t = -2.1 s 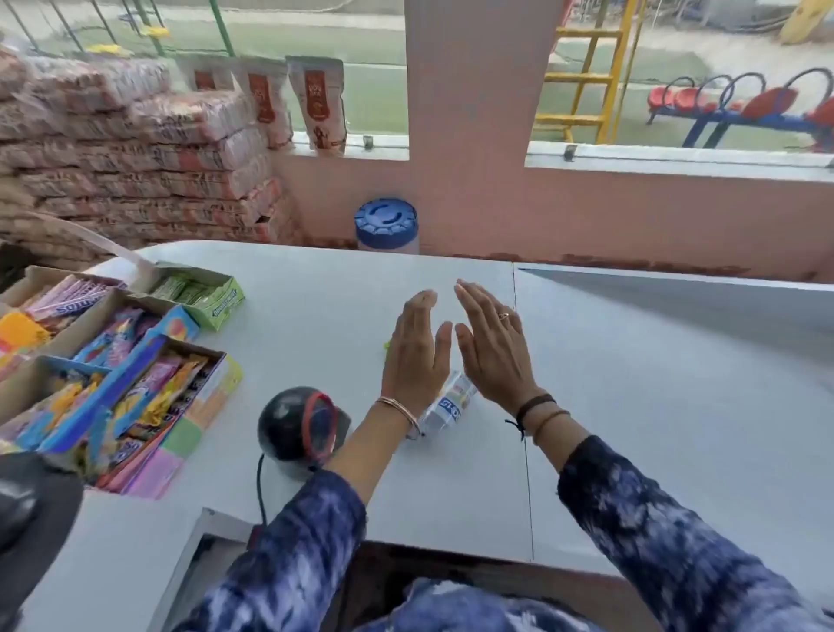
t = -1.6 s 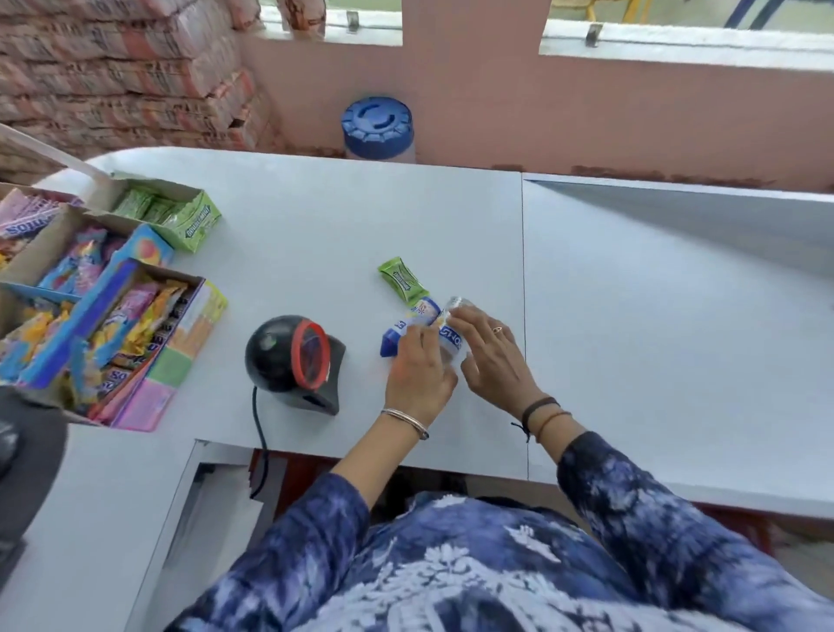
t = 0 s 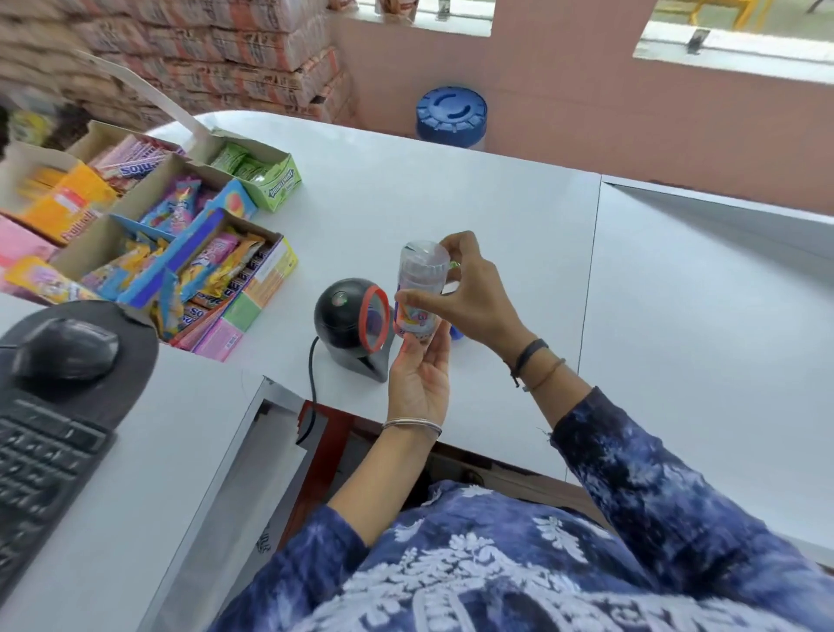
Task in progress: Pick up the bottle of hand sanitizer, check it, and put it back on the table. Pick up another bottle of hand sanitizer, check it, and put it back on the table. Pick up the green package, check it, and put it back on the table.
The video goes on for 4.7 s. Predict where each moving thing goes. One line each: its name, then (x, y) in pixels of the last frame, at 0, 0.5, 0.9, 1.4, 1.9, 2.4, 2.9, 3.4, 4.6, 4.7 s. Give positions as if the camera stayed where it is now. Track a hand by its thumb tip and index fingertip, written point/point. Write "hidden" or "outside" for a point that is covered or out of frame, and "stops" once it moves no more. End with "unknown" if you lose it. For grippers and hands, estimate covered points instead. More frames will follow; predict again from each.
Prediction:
clear sanitizer bottle: (420, 289) (539, 250) stops
blue-capped bottle: hidden (475, 309) (489, 324) (530, 324) (455, 303) (461, 265) (568, 181) (551, 210) stops
small green packet: (465, 254) (465, 254) (465, 254) (465, 254) (465, 254) (465, 254) (463, 268) (470, 295) (430, 326) (423, 327)
left hand: (425, 326)/(433, 313) (462, 340)/(450, 307) (495, 307)/(480, 294) (536, 371)/(498, 346) (444, 339)/(449, 326) (444, 318)/(455, 313) (477, 315)/(473, 285) (465, 319)/(470, 298) (426, 328)/(448, 330) (425, 329)/(443, 332)
right hand: (399, 295)/(439, 255) (521, 254)/(560, 232) (498, 296)/(499, 286) (528, 315)/(529, 303) (459, 299)/(478, 272) (461, 273)/(471, 227) (571, 188)/(589, 158) (581, 224)/(595, 196) (433, 353)/(446, 347) (427, 356)/(440, 347)

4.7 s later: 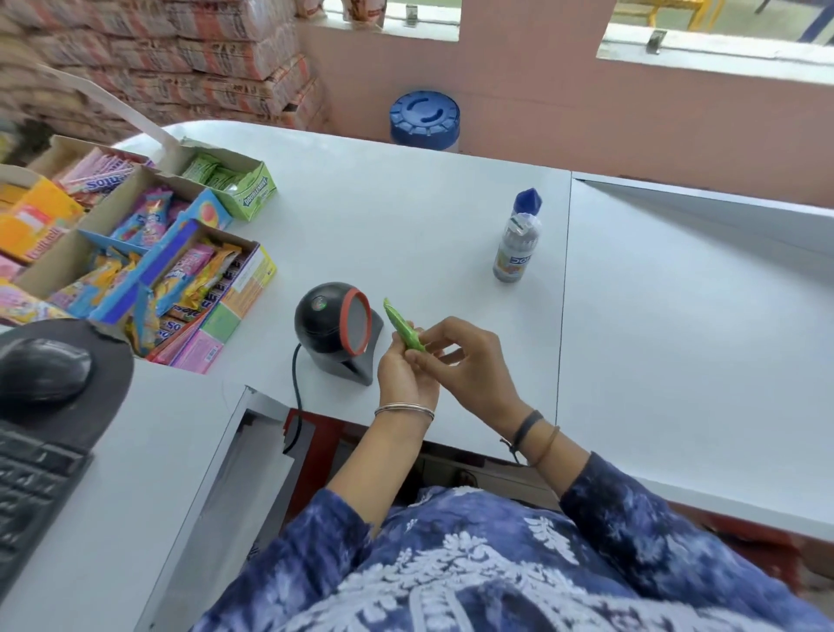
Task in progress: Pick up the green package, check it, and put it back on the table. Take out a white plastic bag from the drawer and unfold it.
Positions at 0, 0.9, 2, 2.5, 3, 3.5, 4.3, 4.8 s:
small green packet: (404, 327) (471, 268) stops
white plastic bag: hidden hidden (223, 552) (223, 552) (215, 566) (224, 631) (477, 174) (504, 57)
left hand: (406, 329)/(425, 331) (462, 347)/(462, 322) outside unknown
right hand: (410, 355)/(422, 346) (478, 341)/(473, 319) outside/(167, 620) (224, 631)/outside outside outside (562, 12)/(587, 42) (520, 33)/(534, 32)

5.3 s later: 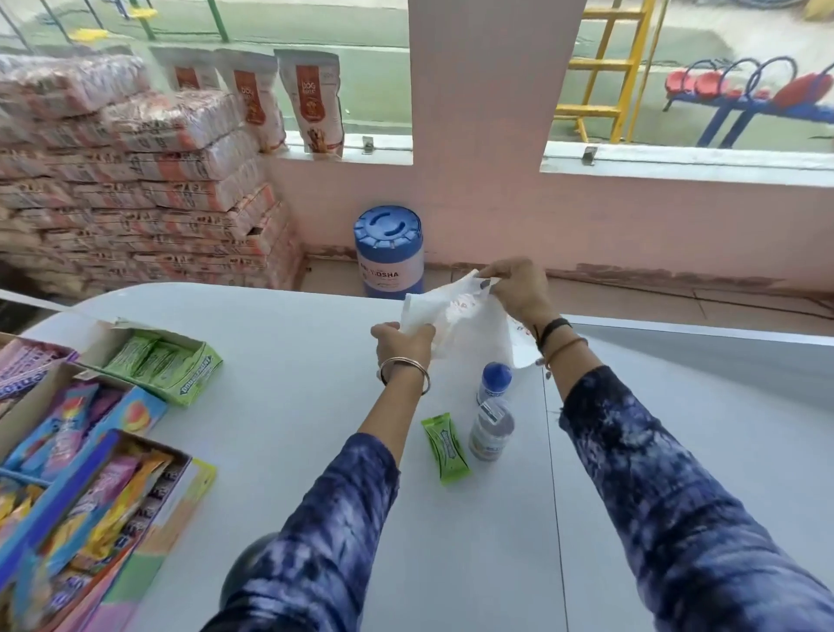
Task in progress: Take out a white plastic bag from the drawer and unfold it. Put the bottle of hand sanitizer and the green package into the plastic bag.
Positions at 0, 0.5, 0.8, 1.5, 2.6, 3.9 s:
clear sanitizer bottle: (490, 430) (490, 430) (490, 430) (490, 430) (490, 430) (458, 333)
blue-capped bottle: (494, 383) (494, 383) (494, 383) (494, 383) (488, 305) hidden
white plastic bag: (467, 321) (454, 290) (473, 293) (474, 300) (466, 318) (453, 327)
left hand: (435, 326)/(405, 331) (411, 334)/(373, 315) (450, 304)/(441, 287) (452, 332)/(447, 332) (439, 319)/(438, 325) (415, 336)/(422, 348)
right hand: (489, 291)/(477, 285) (529, 231)/(506, 219) (514, 246)/(495, 235) (495, 322)/(497, 287) (486, 313)/(494, 303) (470, 322)/(474, 311)

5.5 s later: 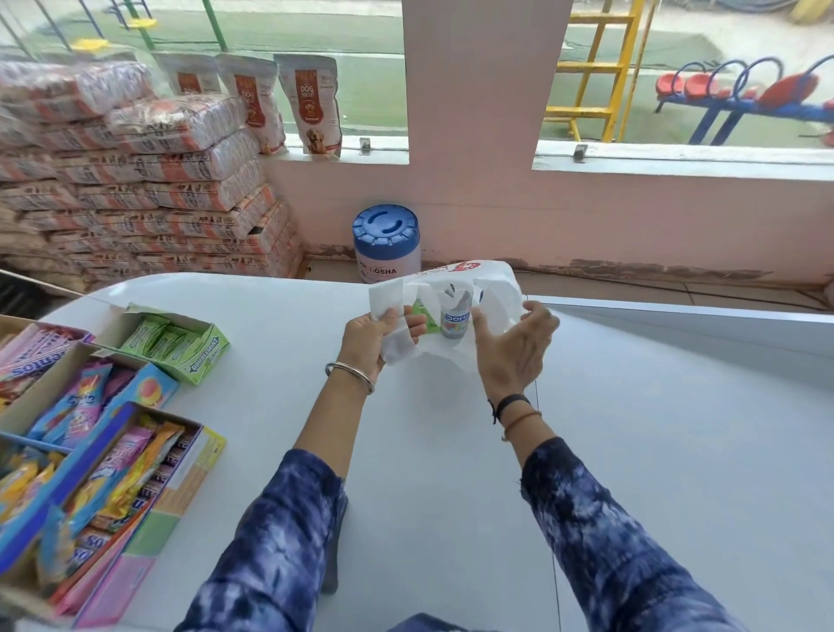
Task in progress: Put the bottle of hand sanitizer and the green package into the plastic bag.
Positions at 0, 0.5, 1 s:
white plastic bag: (450, 313) (454, 287) (442, 255)
left hand: (398, 310)/(411, 312) (420, 231)/(428, 247) (389, 117)/(392, 113)
right hand: (474, 311)/(514, 310) (512, 210)/(515, 224) (524, 119)/(523, 114)

